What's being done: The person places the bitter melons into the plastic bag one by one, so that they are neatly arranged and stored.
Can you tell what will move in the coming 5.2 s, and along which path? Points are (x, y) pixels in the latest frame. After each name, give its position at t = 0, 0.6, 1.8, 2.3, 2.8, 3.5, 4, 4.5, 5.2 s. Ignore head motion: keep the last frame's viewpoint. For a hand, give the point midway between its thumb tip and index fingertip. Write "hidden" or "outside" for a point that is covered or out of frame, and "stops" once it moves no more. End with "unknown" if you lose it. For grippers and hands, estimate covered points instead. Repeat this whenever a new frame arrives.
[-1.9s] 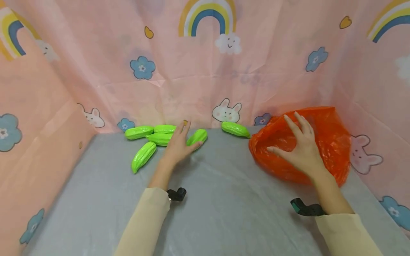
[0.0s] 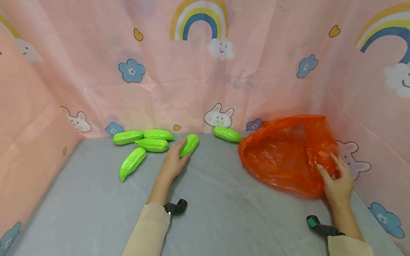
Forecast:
green bitter melon: (189, 145) (201, 145) (236, 141) (252, 139) (264, 143) (266, 150) (264, 153) stops
left hand: (194, 146) (207, 147) (242, 143) (257, 142) (270, 145) (271, 152) (270, 155) (269, 157) (270, 158)

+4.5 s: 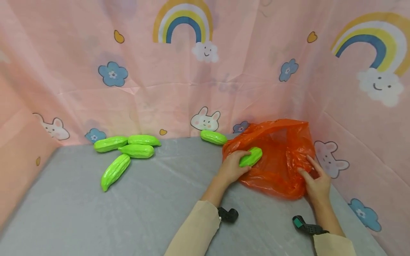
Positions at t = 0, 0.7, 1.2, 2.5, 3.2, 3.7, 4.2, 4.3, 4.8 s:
green bitter melon: (214, 137) (214, 137) (214, 137) (214, 137) (219, 137) (219, 138) (216, 142) (216, 143) (213, 146)
left hand: (256, 159) (257, 160) (258, 155) (233, 132) (229, 136) (225, 138) (222, 141) (221, 142) (219, 146)

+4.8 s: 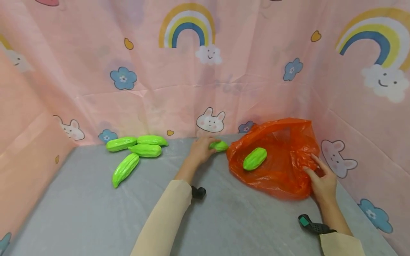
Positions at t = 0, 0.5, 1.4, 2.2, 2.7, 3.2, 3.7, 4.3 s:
green bitter melon: (218, 146) (217, 145) (223, 139) (242, 136) (246, 141) (248, 142) (252, 145) (264, 154)
left hand: (224, 146) (222, 144) (228, 138) (246, 136) (252, 136) (253, 140) (257, 136) (266, 148)

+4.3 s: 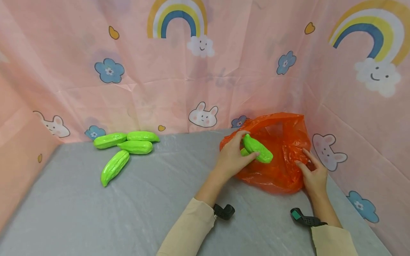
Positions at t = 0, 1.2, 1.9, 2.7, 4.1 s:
green bitter melon: (258, 149) (261, 156) (260, 157) (256, 157) (252, 155)
left hand: (259, 143) (258, 159) (267, 159) (254, 158) (256, 156)

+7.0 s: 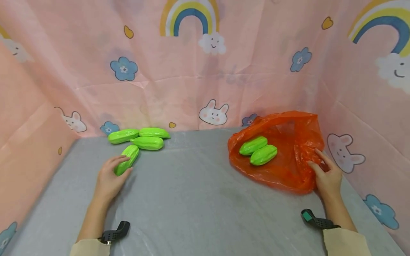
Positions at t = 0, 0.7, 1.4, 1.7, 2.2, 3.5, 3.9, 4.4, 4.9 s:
green bitter melon: (127, 160) (119, 159) (126, 154) (138, 148) (167, 142) (242, 135) (258, 130) (263, 139) (268, 147)
left hand: (138, 164) (127, 162) (130, 157) (142, 151) (170, 146) (244, 140) (259, 133) (266, 140) (272, 148)

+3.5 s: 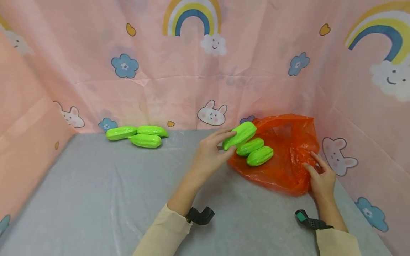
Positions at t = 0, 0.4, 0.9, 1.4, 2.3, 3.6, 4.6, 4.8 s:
green bitter melon: (240, 135) (255, 130) (260, 140) (265, 148) (269, 154) (270, 165) stops
left hand: (241, 140) (256, 134) (262, 141) (268, 149) (274, 155) (274, 163) (271, 163) (270, 163)

